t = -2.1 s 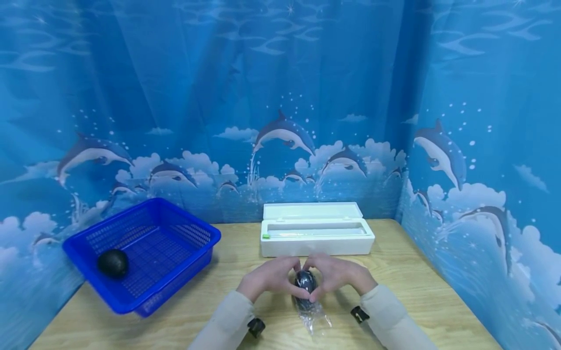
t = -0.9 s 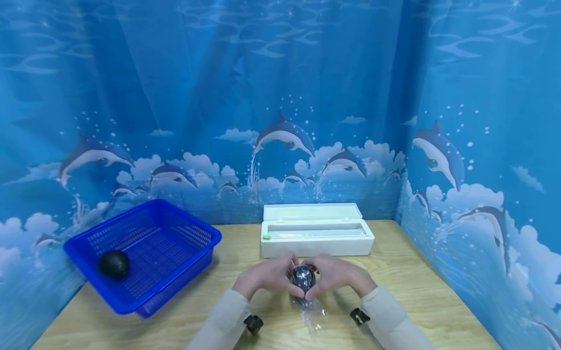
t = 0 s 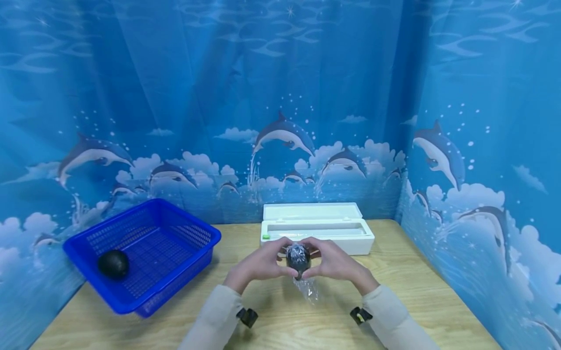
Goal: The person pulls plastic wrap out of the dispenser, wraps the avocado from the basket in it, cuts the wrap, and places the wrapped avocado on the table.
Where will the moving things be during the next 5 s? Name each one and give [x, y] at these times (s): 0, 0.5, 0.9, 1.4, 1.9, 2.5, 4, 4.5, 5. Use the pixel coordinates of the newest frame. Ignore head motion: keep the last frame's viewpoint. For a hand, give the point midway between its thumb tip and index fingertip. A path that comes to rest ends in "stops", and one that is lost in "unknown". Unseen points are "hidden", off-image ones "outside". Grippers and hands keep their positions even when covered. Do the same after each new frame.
dark avocado in plastic wrap: [298, 258] [298, 260] [298, 258] [298, 255] [296, 254] [297, 255] [293, 285] stops
left hand: [298, 261] [299, 264] [298, 263] [298, 260] [294, 257] [296, 258] [293, 277] stops
right hand: [297, 261] [298, 264] [296, 263] [297, 259] [296, 256] [303, 241] [297, 271] [296, 271] [300, 277]

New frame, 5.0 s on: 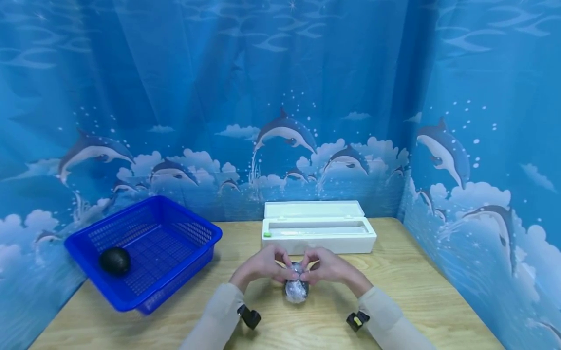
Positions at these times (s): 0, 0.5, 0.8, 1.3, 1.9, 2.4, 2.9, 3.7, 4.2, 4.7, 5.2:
dark avocado in plastic wrap: [296, 285] [295, 286] [295, 285] [295, 285] [295, 285] [294, 285] [295, 285] [295, 271] [297, 259] [297, 250] [297, 254]
left hand: [293, 274] [296, 271] [293, 276] [294, 276] [292, 275] [290, 278] [289, 278] [296, 266] [291, 245] [291, 241] [295, 245]
right hand: [302, 275] [302, 272] [299, 277] [300, 279] [301, 279] [297, 274] [295, 276] [296, 270] [296, 260] [298, 251] [299, 240]

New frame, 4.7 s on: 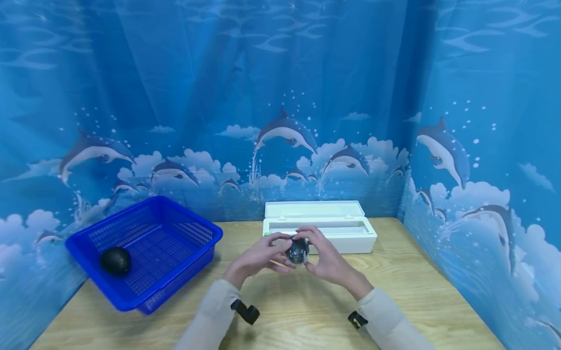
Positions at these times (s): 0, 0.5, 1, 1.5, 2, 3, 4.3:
dark avocado in plastic wrap: [297, 250] [298, 254] [298, 258] [299, 258] [300, 257] [331, 256] [401, 266]
left hand: [292, 241] [295, 244] [296, 246] [297, 247] [298, 247] [328, 246] [394, 264]
right hand: [299, 251] [300, 239] [298, 246] [299, 246] [300, 244] [331, 243] [402, 256]

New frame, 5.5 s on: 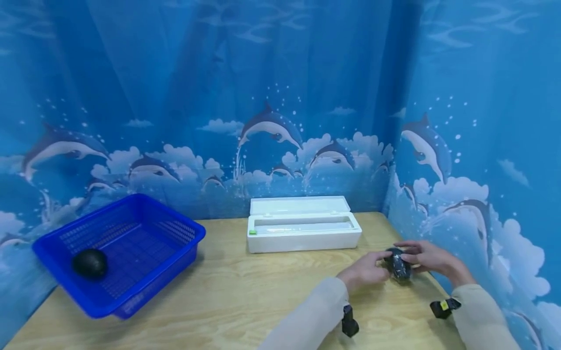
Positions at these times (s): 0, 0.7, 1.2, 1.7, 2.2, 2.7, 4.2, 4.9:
clear plastic wrap sheet: hidden hidden hidden hidden [317, 227] [312, 225] [306, 222] [305, 220]
left hand: [392, 264] [376, 256] [358, 249] [330, 237] [306, 226] [287, 224] [269, 223] [268, 217]
right hand: [398, 250] [398, 243] [377, 229] [352, 224] [346, 225] [348, 217] [342, 219] [341, 211]

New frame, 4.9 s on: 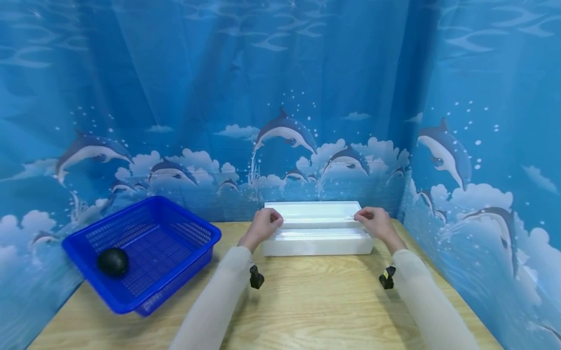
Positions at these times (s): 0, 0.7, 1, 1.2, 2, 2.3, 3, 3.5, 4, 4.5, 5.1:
clear plastic wrap sheet: [319, 224] [318, 220] [319, 219] [319, 217] [321, 210] [321, 207] [323, 201] [324, 197] [325, 196] [328, 203] [329, 223]
left hand: [282, 220] [281, 214] [280, 209] [280, 206] [281, 192] [281, 187] [280, 174] [282, 167] [283, 164] [284, 177] [290, 211]
right hand: [355, 216] [358, 209] [359, 205] [361, 202] [367, 189] [368, 184] [373, 175] [377, 165] [381, 162] [387, 180] [386, 219]

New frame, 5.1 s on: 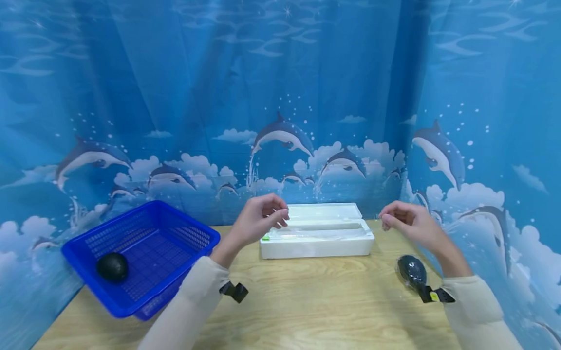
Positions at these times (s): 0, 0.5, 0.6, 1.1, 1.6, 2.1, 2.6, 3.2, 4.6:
clear plastic wrap sheet: [326, 224] [328, 257] [327, 261] [327, 275] [326, 278] [327, 279] [324, 282] [319, 284] [319, 284]
left hand: [287, 213] [290, 272] [289, 284] [284, 314] [282, 319] [283, 322] [282, 328] [268, 293] [167, 238]
right hand: [382, 219] [382, 268] [383, 274] [387, 303] [384, 308] [383, 310] [381, 313] [371, 286] [337, 232]

